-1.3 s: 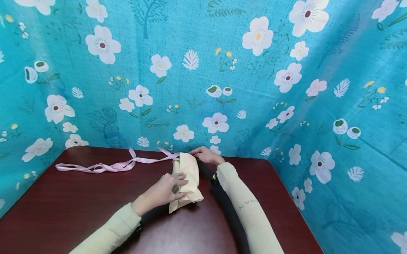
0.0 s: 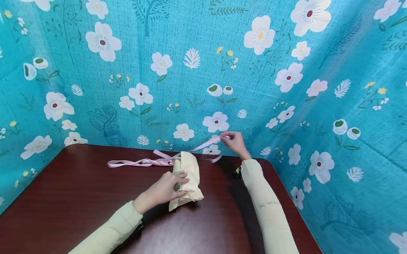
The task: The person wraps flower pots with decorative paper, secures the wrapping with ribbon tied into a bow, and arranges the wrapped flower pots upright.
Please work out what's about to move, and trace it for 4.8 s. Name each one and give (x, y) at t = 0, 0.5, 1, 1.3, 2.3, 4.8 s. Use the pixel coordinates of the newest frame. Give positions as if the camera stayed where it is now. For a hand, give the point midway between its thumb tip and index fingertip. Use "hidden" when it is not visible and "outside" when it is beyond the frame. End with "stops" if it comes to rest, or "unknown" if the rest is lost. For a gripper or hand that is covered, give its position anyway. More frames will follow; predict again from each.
left hand: (192, 187) (192, 188) (193, 188) (194, 187) (188, 182) (113, 150)
right hand: (224, 137) (238, 159) (229, 163) (207, 172) (190, 190) (191, 191)

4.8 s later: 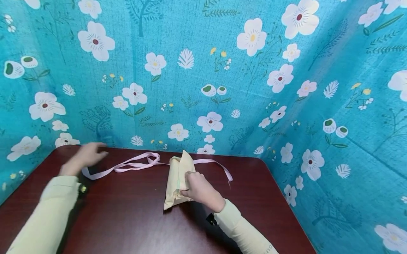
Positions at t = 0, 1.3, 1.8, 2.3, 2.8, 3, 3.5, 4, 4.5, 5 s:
flower pot wrapped in cream paper: (179, 181) (179, 180) (179, 181) (179, 180) (179, 180) (180, 179) (179, 179) (171, 177) (156, 164) (153, 160)
pink ribbon: (141, 165) hidden (104, 177) stops
right hand: (186, 191) (186, 190) (186, 190) (187, 189) (185, 189) (185, 188) (183, 182) (175, 182) (159, 168) (157, 162)

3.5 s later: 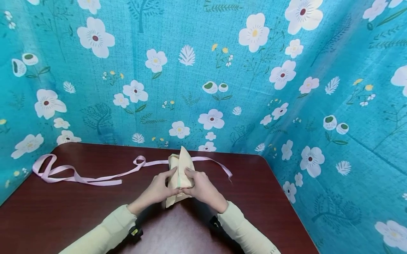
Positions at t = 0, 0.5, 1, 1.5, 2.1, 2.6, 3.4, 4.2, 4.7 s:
flower pot wrapped in cream paper: (180, 176) (173, 175) (157, 162) (155, 158) (155, 159) (157, 160) (170, 171) (158, 156) (171, 170)
left hand: (182, 178) (174, 177) (158, 164) (155, 157) (161, 157) (164, 160) (175, 173) (162, 155) (175, 172)
right hand: (185, 180) (176, 179) (161, 166) (158, 160) (159, 161) (161, 162) (174, 175) (162, 156) (175, 175)

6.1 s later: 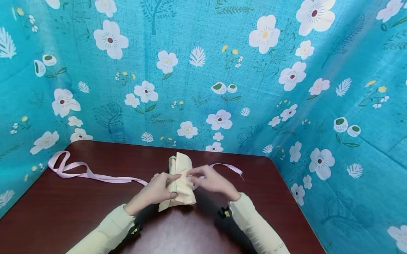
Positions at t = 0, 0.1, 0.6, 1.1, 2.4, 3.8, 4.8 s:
pink ribbon: (127, 179) (127, 179) (132, 180) (136, 181) (213, 167) (174, 171) (172, 161)
left hand: (182, 184) (183, 185) (187, 185) (191, 185) stops
right hand: (190, 176) (199, 169) (210, 178) (221, 172) (312, 112) (168, 114) (141, 105)

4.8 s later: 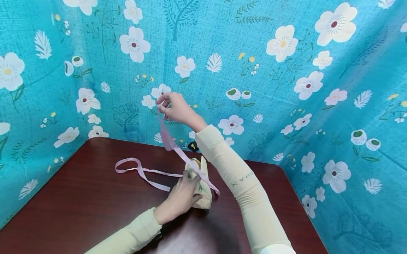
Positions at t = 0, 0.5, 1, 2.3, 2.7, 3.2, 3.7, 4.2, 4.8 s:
flower pot wrapped in cream paper: (198, 184) (199, 194) (197, 189) (197, 183) (194, 183) (194, 183) (195, 183) (194, 183) (193, 189)
pink ribbon: (188, 162) (146, 168) (147, 184) (147, 184) (147, 184) (164, 188) (163, 188) (175, 178) (163, 171)
left hand: (205, 188) (203, 192) (199, 190) (202, 190) (193, 184) (160, 178) (159, 171) (197, 156) (240, 148)
right hand: (159, 107) (120, 145) (112, 171) (199, 191) (196, 191) (198, 194) stops

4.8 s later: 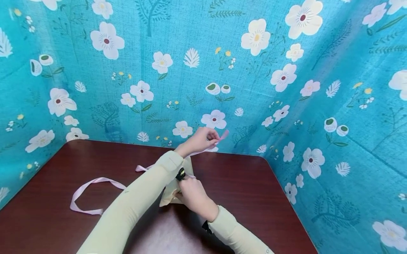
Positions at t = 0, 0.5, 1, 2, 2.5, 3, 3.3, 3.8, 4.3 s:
flower pot wrapped in cream paper: (176, 185) (178, 179) (177, 180) (178, 180) (179, 179) stops
pink ribbon: (142, 169) (162, 179) (160, 173) (168, 175) (181, 169) (180, 166) (181, 172) stops
left hand: (221, 142) (189, 151) (159, 172) (205, 155) (180, 173) (188, 183) stops
right hand: (182, 192) (181, 190) (181, 190) (181, 188) (181, 188) (187, 183) (193, 172) (193, 167) (197, 171)

